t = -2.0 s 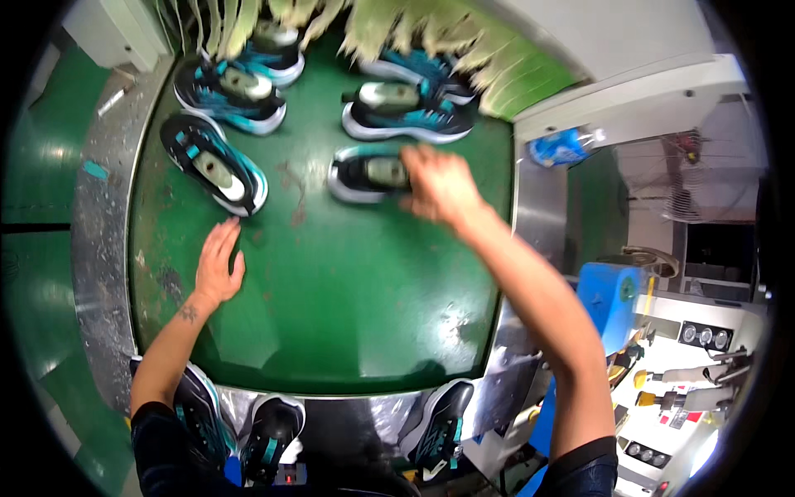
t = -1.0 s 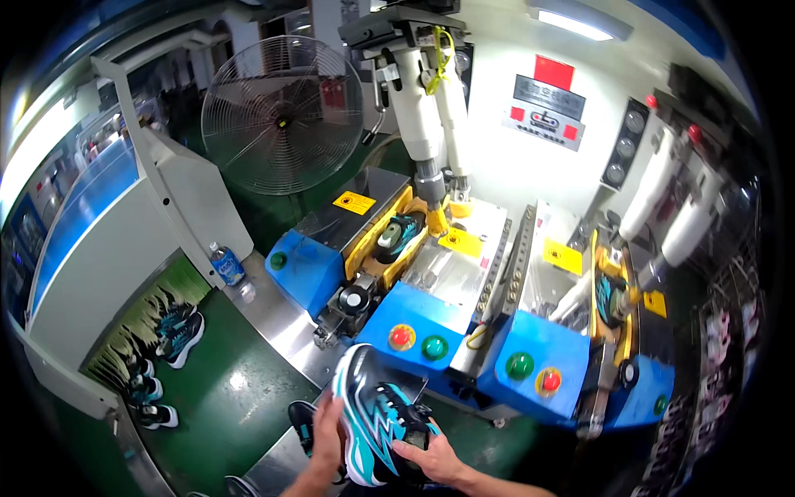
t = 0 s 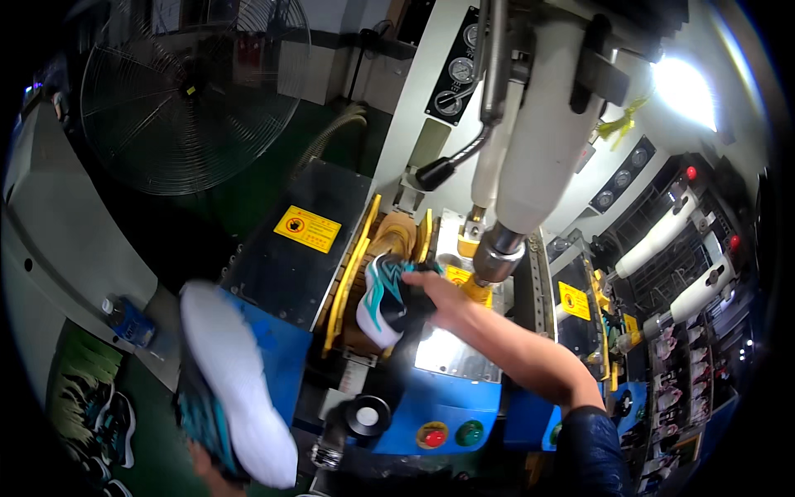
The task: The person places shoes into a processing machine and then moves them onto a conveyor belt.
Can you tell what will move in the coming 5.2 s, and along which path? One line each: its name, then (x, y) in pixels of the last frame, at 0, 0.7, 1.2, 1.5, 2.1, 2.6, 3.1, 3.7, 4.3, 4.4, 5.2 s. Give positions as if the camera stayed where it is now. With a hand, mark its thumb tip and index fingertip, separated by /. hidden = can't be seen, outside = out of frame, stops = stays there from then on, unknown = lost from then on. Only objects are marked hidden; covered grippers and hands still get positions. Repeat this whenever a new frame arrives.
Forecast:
black and teal sneaker: (391, 298) (380, 292) (441, 368) stops
black and teal sneaker: (230, 388) (246, 490) outside outside hidden hidden hidden hidden hidden hidden hidden
left hand: (196, 441)/(188, 425) outside/(214, 496) outside outside unknown
right hand: (398, 279)/(396, 286) (359, 323)/(380, 289) outside/(413, 483) outside outside unknown

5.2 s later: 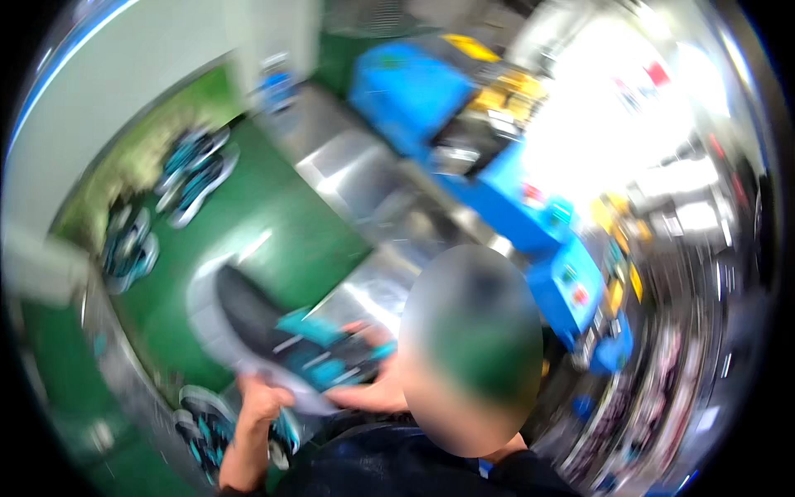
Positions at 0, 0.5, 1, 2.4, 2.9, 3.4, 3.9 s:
black and teal sneaker: (292, 342) (595, 352) (625, 361) (627, 265) (652, 251) stops
black and teal sneaker: hidden (643, 275) (607, 259) (468, 329) (477, 351) (376, 360) (361, 360)
left hand: (279, 382)/(254, 320) (559, 353)/(550, 316) (598, 262)/(596, 234) (437, 346)/(427, 341) (470, 377)/(442, 362) (407, 383)/(359, 380) (336, 435)/(299, 436)
right hand: (341, 392)/(343, 331) (570, 381)/(559, 365) (584, 400)/(577, 395) (610, 268)/(619, 260) (512, 311)/(517, 293) (488, 345)/(478, 323) (381, 403)/(383, 362)

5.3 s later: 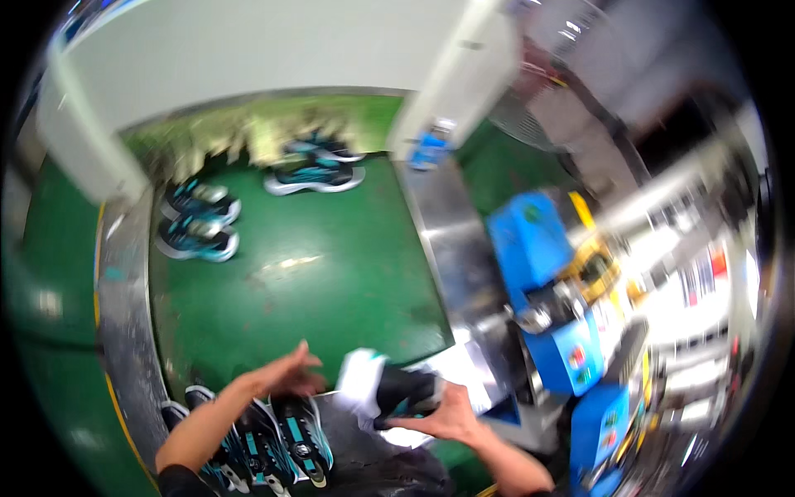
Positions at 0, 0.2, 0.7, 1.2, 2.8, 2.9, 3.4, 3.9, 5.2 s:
black and teal sneaker: (589, 264) (589, 264) (589, 264) (587, 264) (527, 396) (533, 427) outside (283, 460) hidden
black and teal sneaker: (302, 435) (302, 435) (302, 435) (302, 435) (302, 435) (302, 435) (302, 435) (332, 428) hidden
black and teal sneaker: (391, 391) (435, 415) (585, 401) (628, 339) (646, 298) stops
left hand: (303, 344)/(314, 360) (361, 403)/(365, 381) (547, 339)/(540, 315) (586, 260)/(579, 251) (492, 441)/(477, 416) (514, 480)/(491, 469) outside (198, 439)/(219, 419) unknown
right hand: (396, 415)/(401, 382) (452, 441)/(478, 412) (553, 425)/(553, 408) (599, 384)/(597, 374) (549, 423)/(541, 393) (535, 440)/(510, 431) (383, 468)/(373, 453) (339, 453)/(339, 436) unknown

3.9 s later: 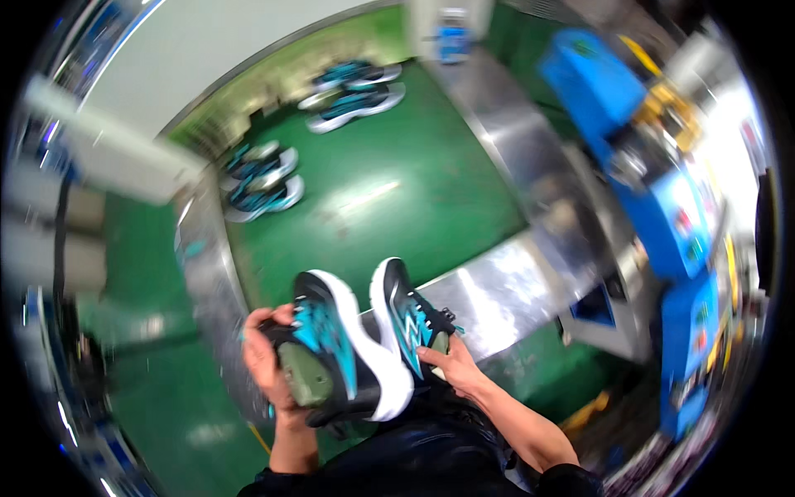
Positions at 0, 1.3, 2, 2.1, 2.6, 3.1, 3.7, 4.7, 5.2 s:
black and teal sneaker: (338, 350) outside hidden hidden hidden hidden hidden hidden hidden
black and teal sneaker: (263, 198) (263, 198) (263, 198) (263, 198) (377, 281) (508, 299) (651, 322) (665, 298) (671, 301)
left hand: (245, 334)/(270, 312) outside (288, 271)/(274, 257) (282, 282)/(268, 268) (286, 271)/(273, 258) (505, 357)/(480, 249) (649, 363)/(635, 293) (658, 340)/(646, 275) (652, 338)/(639, 282)
right hand: (418, 350)/(423, 333) outside (338, 221)/(342, 194) (273, 224)/(272, 189) (383, 296)/(405, 281) (520, 400)/(553, 327) (617, 401)/(662, 337) (649, 385)/(681, 311) (650, 388)/(681, 310)

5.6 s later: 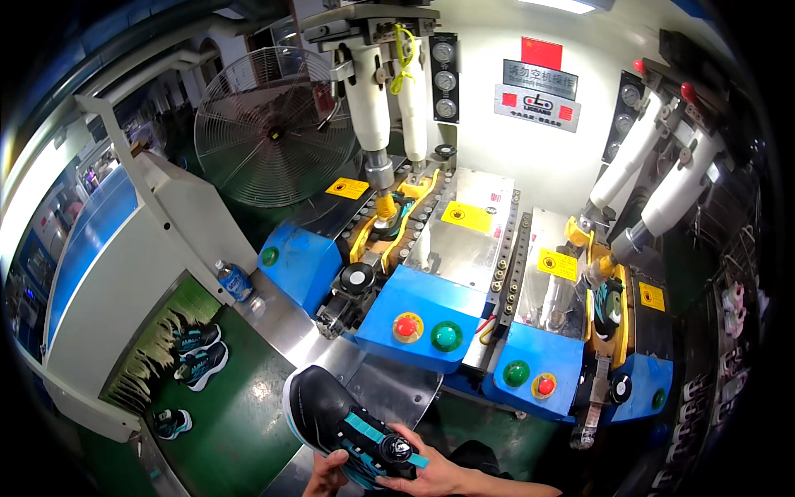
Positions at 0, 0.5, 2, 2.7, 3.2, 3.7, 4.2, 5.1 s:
black and teal sneaker: (391, 219) (391, 219) (272, 362) (339, 395) (349, 420) outside outside hidden
black and teal sneaker: (348, 431) (381, 429) (401, 236) (400, 229) (392, 245) (392, 245) hidden hidden
left hand: (344, 454)/(351, 420) (364, 443)/(374, 422) (274, 413)/(269, 408) (342, 425)/(332, 412) (350, 437)/(344, 429) outside outside unknown
right hand: (384, 483)/(392, 423) (411, 479)/(416, 421) (407, 228)/(424, 228) (392, 234)/(419, 223) (436, 397)/(436, 365) (388, 488)/(377, 476) outside unknown

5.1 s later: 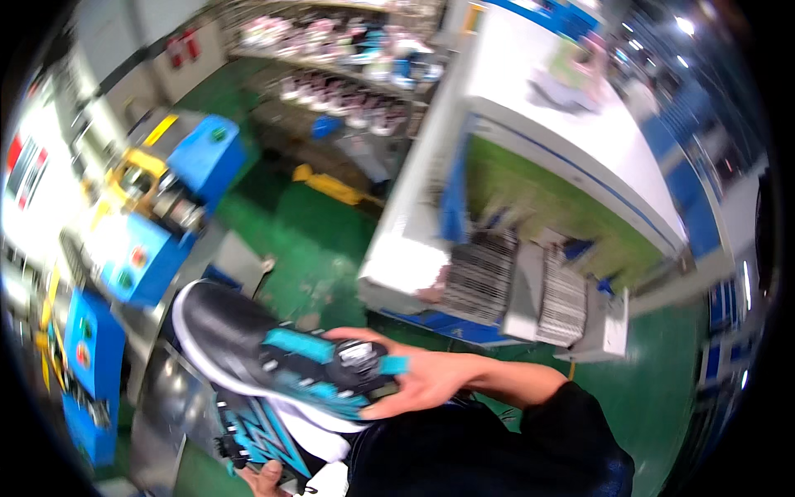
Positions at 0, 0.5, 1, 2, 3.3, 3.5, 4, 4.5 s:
black and teal sneaker: hidden hidden hidden (141, 180) (221, 425) (214, 413) (214, 413) hidden
black and teal sneaker: (286, 354) (563, 303) (565, 302) hidden hidden hidden hidden hidden
black and teal sneaker: (273, 441) (480, 266) (500, 261) hidden hidden hidden hidden hidden
black and teal sneaker: outside outside outside outside outside outside outside (202, 481)
left hand: (278, 460)/(245, 431) (483, 301)/(463, 254) (459, 342)/(460, 324) (231, 384)/(226, 379) outside outside outside (208, 494)/(216, 479)
right hand: (370, 417)/(328, 343) (568, 312)/(596, 295) (600, 275)/(597, 267) (142, 171)/(151, 157) (235, 430)/(205, 403) (187, 464)/(162, 457) outside (201, 482)/outside

